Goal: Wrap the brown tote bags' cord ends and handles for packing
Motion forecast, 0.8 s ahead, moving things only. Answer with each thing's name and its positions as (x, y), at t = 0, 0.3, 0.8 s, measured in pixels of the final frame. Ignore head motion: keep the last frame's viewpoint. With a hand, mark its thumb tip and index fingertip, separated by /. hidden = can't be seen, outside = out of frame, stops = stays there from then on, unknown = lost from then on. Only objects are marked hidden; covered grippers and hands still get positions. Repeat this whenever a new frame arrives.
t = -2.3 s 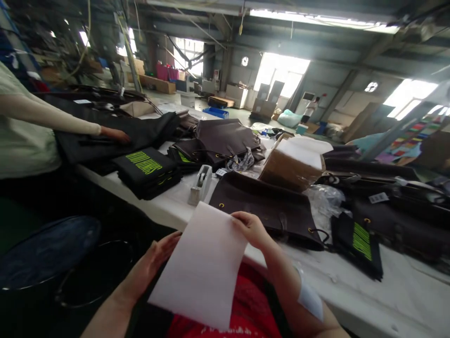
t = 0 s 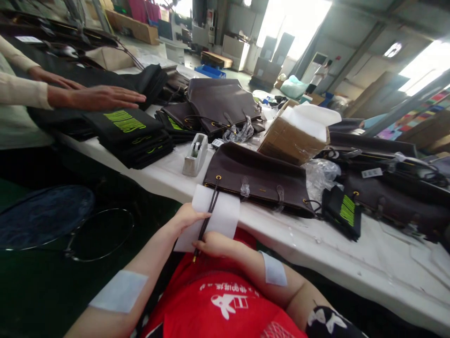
right hand: (192, 244)/(200, 252) (222, 228)/(229, 245) (224, 209)/(224, 216)

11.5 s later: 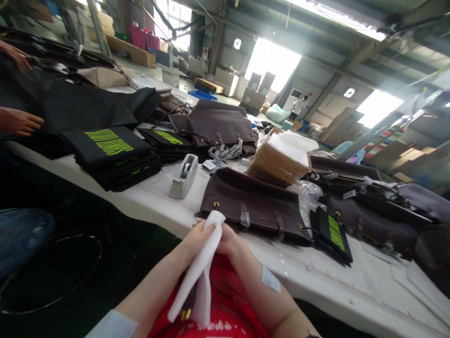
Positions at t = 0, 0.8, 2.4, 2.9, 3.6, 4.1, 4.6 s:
white foam wrapping sheet: (201, 265) (195, 283) (173, 259) (169, 262) (178, 248) (183, 237) (175, 239)
left hand: (217, 223)/(217, 223) (215, 237)/(211, 218) (162, 286)/(160, 287) (168, 274)/(173, 276) (180, 277)/(184, 251) (166, 287)/(174, 267) (164, 276)/(161, 272)

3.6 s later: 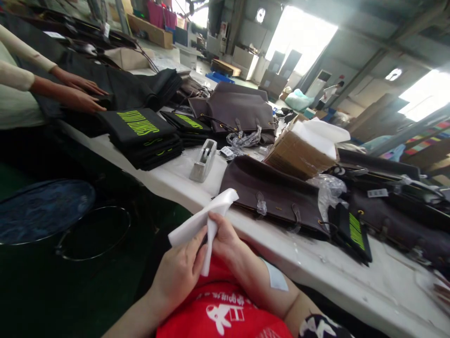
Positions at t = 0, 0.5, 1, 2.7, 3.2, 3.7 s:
white foam wrapping sheet: (202, 225) (205, 216) (198, 217) (221, 230) (222, 229) (224, 226)
left hand: (205, 250)/(208, 228) (193, 256)/(199, 241) (190, 248)/(187, 244) (203, 254)/(204, 265) (202, 255)/(205, 263) (211, 235)/(203, 244)

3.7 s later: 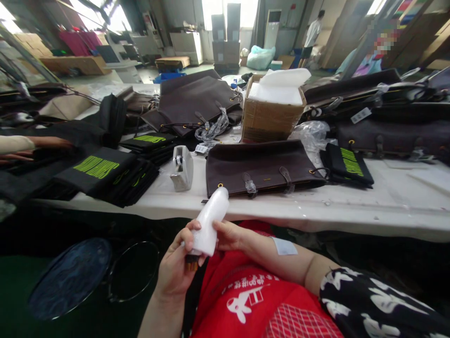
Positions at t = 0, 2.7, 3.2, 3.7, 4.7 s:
piece of clear tape: hidden hidden (177, 188) (174, 217) (210, 234)
right hand: (209, 221)/(201, 227) (167, 193)/(172, 199) (174, 192)/(177, 194) (174, 218)/(176, 220) (210, 238)/(223, 238)

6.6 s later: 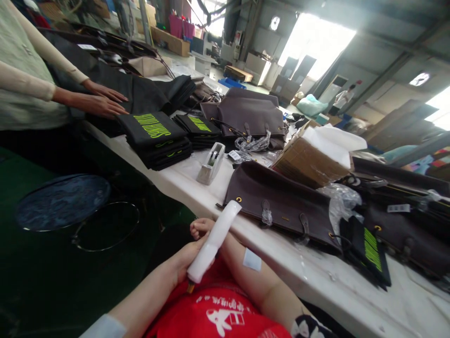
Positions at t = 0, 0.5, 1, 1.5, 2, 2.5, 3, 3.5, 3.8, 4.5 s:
white foam wrapping sheet: (214, 241) (216, 240) (212, 254) (220, 237) (222, 238) (227, 241) (230, 242) (220, 241) (214, 238) hidden
piece of clear tape: (210, 243) (214, 245) (214, 245) (213, 245) (214, 245) (222, 249) (225, 251) (216, 246) (208, 242) hidden
left hand: (211, 230)/(216, 251) (209, 230)/(214, 240) (217, 243)/(215, 246) (222, 257)/(220, 254) (222, 259)/(223, 254) (231, 255)/(225, 257) (234, 258)/(227, 257) (224, 256)/(219, 250) (207, 256)/(199, 242) unknown
right hand: (188, 225)/(190, 229) (219, 260)/(225, 263) (198, 238)/(200, 237) (216, 248)/(214, 248) (220, 252)/(216, 247) (228, 251)/(226, 253) (230, 251)/(237, 263) (232, 255)/(238, 269) (224, 269)/(228, 274) (237, 263)/(241, 236)

